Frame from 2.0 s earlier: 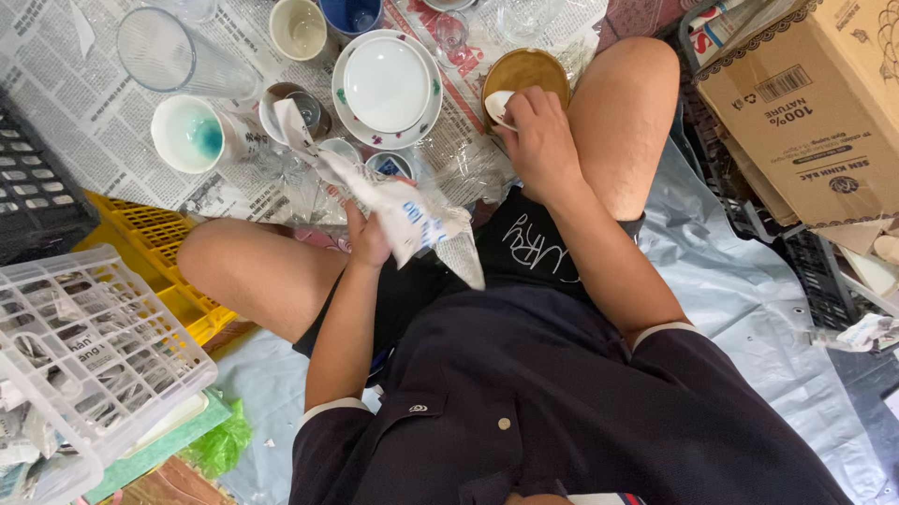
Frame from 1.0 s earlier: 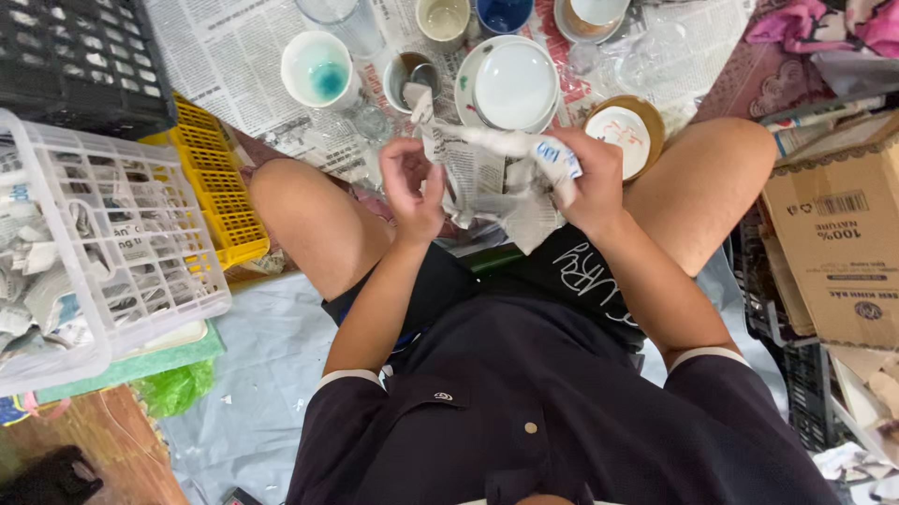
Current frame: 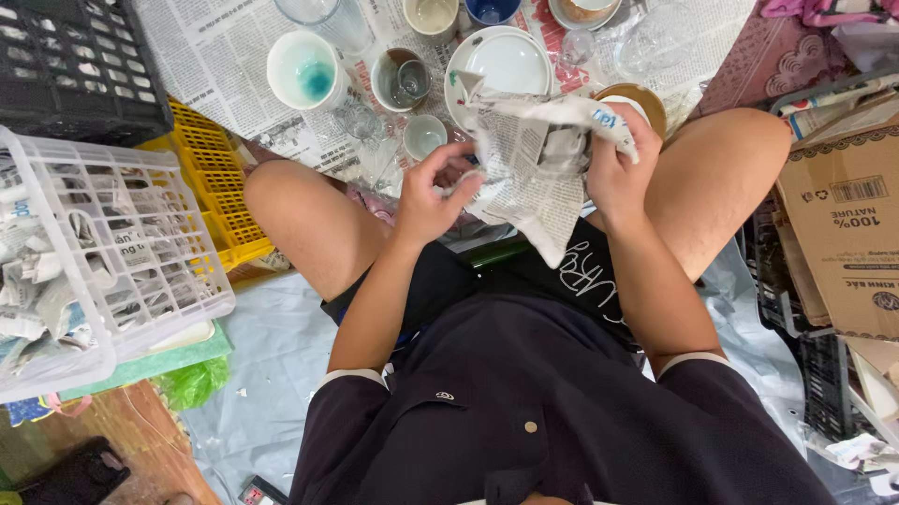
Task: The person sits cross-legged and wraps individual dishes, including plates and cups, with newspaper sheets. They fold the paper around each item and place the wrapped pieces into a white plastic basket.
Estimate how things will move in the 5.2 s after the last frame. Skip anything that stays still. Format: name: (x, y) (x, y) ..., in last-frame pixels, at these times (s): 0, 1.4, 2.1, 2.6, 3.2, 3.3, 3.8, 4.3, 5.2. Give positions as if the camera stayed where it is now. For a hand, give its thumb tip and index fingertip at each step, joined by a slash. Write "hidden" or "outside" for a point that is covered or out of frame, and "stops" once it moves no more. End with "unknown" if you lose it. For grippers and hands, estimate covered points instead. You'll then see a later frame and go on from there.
newspaper sheet with blue lettering: (534, 157) (483, 203) (502, 158) (519, 147) (483, 182) (484, 180) (476, 197) (485, 184) (480, 179)
left hand: (478, 182)/(472, 152) (409, 174)/(415, 163) (450, 201)/(451, 195) (459, 201)/(464, 181) (430, 175)/(427, 147) (435, 179)/(427, 152) (430, 175)/(420, 150) (431, 181)/(424, 174) (403, 180)/(418, 180)
right hand: (605, 114)/(595, 109) (518, 184)/(530, 140) (573, 123)/(571, 109) (596, 109)/(599, 98) (551, 144)/(547, 127) (549, 142)/(543, 124) (557, 144)/(549, 149) (552, 148)/(543, 130) (555, 149)/(553, 112)

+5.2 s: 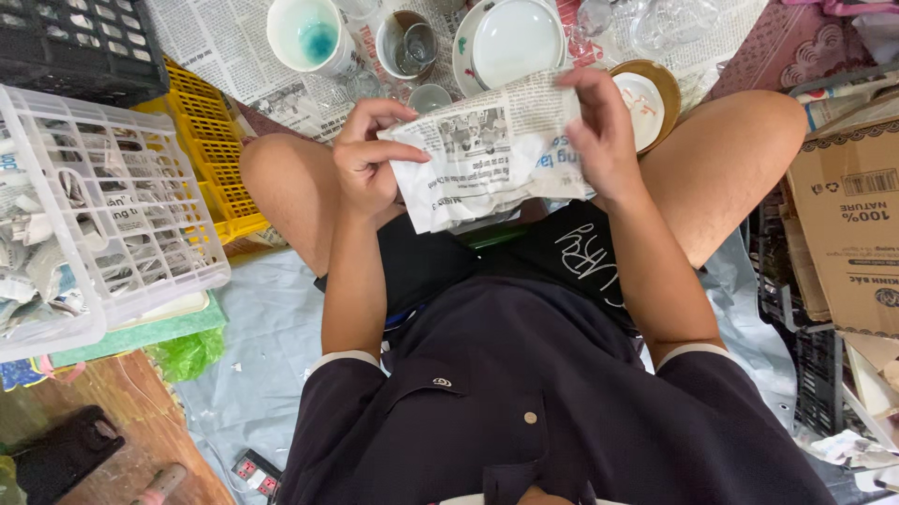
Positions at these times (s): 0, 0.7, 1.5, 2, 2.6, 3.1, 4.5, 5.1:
newspaper sheet with blue lettering: (489, 154) (484, 174) (540, 168) (503, 218) (537, 178) (511, 220) (490, 148) (495, 164)
left hand: (407, 153)/(423, 153) (452, 183)/(439, 146) (483, 172)/(471, 166) (506, 181)/(499, 168) (493, 170)/(486, 163) (509, 197)/(484, 192) (459, 140)/(458, 132) (449, 147)/(455, 127)
right hand: (569, 124)/(569, 83) (536, 171)/(534, 135) (604, 101)/(595, 104) (511, 175)/(518, 164) (592, 101)/(600, 102) (525, 155)/(534, 145) (512, 164)/(538, 94) (528, 139)/(527, 116)

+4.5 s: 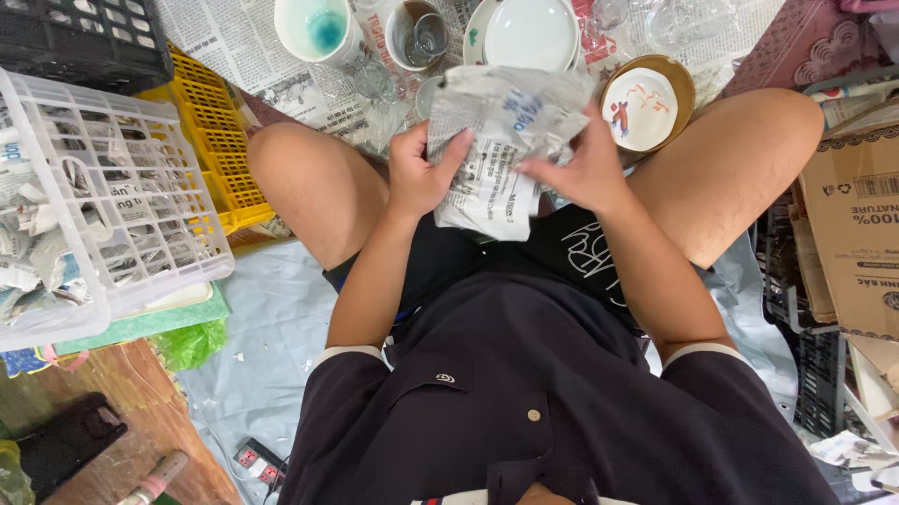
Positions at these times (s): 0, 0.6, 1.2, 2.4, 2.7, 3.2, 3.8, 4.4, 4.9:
newspaper sheet with blue lettering: (499, 144) (503, 161) (505, 162) (504, 153) (498, 143) (502, 143) (507, 140) (501, 153) (508, 166)
left hand: (467, 137)/(466, 128) (456, 144)/(463, 123) (456, 157)/(462, 123) (463, 141)/(458, 107) (457, 128)/(441, 84) (470, 140)/(468, 128) (457, 145)/(461, 121) (431, 159)/(454, 156) (483, 182)/(488, 152)
right hand: (521, 162)/(549, 91) (537, 136)/(536, 113) (552, 124)/(545, 114) (534, 152)/(547, 74) (530, 136)/(529, 116) (526, 138)/(527, 119) (550, 138)/(538, 120) (586, 165)/(551, 147) (531, 166)/(530, 132)

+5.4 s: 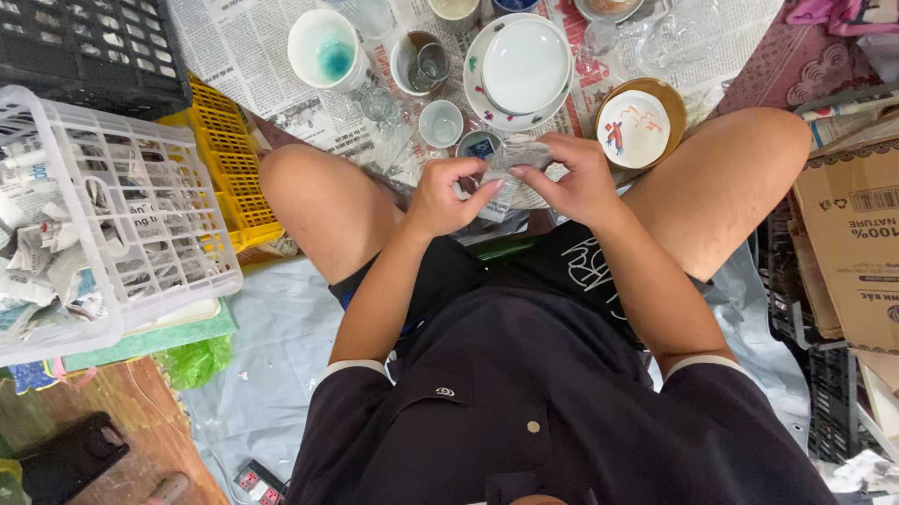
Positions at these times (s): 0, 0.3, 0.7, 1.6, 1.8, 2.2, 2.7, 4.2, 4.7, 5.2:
newspaper sheet with blue lettering: (511, 163) (501, 168) (499, 184) (515, 178) (515, 179) (505, 168) (515, 166) (485, 229) (494, 243) (499, 233)
left hand: (497, 184)/(487, 177) (492, 177)/(488, 170) (483, 172)/(488, 154) (497, 171)/(498, 154) (497, 176)/(497, 167) (496, 167)/(493, 157) (504, 166)/(500, 154) (473, 236)/(472, 228) (487, 246)/(479, 240) (479, 245)/(455, 256)
right hand: (518, 173)/(521, 157) (512, 168)/(510, 149) (521, 166)/(515, 149) (520, 178)/(519, 156) (522, 182)/(519, 165) (613, 243)/(599, 208) (783, 458)/(816, 439) (474, 340)/(474, 218) (498, 268)/(490, 243) (503, 240)/(499, 214)

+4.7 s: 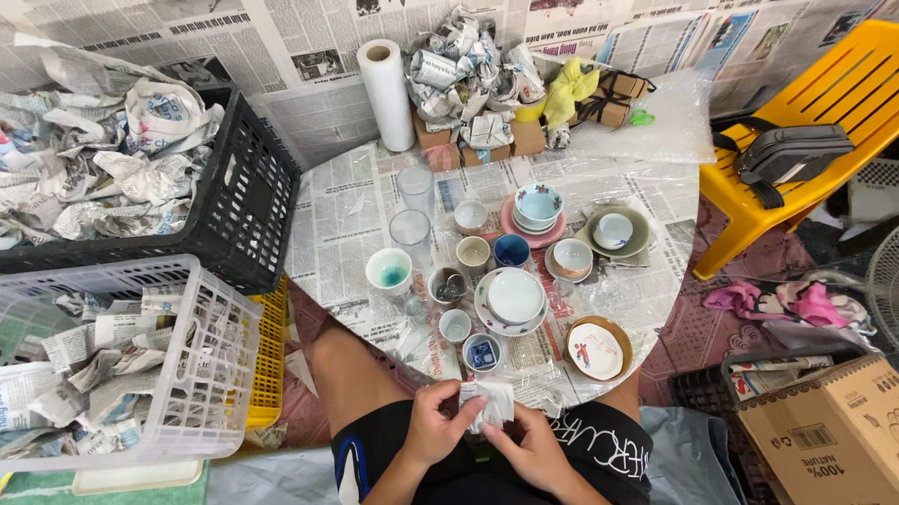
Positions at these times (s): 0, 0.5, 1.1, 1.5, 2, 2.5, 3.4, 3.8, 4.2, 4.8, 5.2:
newspaper sheet with blue lettering: (486, 404) (490, 395) (492, 402) (500, 406) (505, 410) (513, 390) (472, 331) (231, 349) hidden hidden hidden
left hand: (481, 400)/(476, 397) (476, 397)/(458, 405) (474, 402)/(474, 388) (485, 402)/(490, 387) (491, 411)/(495, 399) (499, 389)/(499, 378) (454, 327)/(448, 320) (223, 369)/(209, 366) (195, 330)/(141, 311) (474, 233)/(478, 199) (492, 251)/(489, 212)
right hand: (487, 430)/(482, 410) (492, 405)/(490, 385) (493, 406)/(488, 397) (499, 408)/(495, 398) (501, 414)/(498, 405) (510, 393)/(509, 392) (484, 361)/(480, 330) (399, 421)/(385, 378) (377, 427)/(357, 386) (479, 278)/(481, 246) (490, 187)/(481, 176)

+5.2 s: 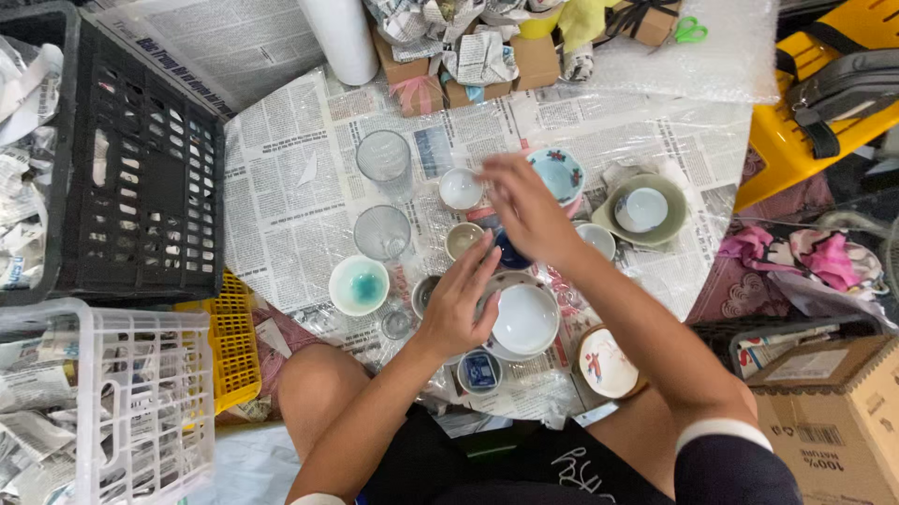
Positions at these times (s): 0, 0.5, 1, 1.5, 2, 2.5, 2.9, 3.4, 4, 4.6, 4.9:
crumpled newspaper wrapping: (480, 59) (480, 59) (475, 77) (498, 191) (455, 352) (488, 378) (483, 382) (469, 404) (473, 400) (483, 419) (486, 433)
small black bowl: hidden hidden hidden hidden hidden hidden hidden hidden (495, 386) (486, 357) (484, 366)
left hand: (497, 294)/(495, 248) (495, 286)/(492, 247) (493, 289)/(493, 247) (489, 326)/(485, 261) (409, 352)/(445, 305) (438, 339)/(484, 332) (434, 335)/(480, 332) (417, 337)/(480, 325) (419, 344)/(481, 324) (430, 351)/(480, 336) (419, 342)/(471, 319)
right hand: (494, 197)/(481, 180) (466, 119)/(481, 100) (477, 117)/(478, 110) (520, 259)/(512, 231) (519, 399)/(516, 378) (503, 397)/(503, 347) (495, 414)/(507, 399) (499, 408)/(491, 394) (521, 380)/(534, 361) (503, 397)/(504, 370) (511, 390)/(511, 380)

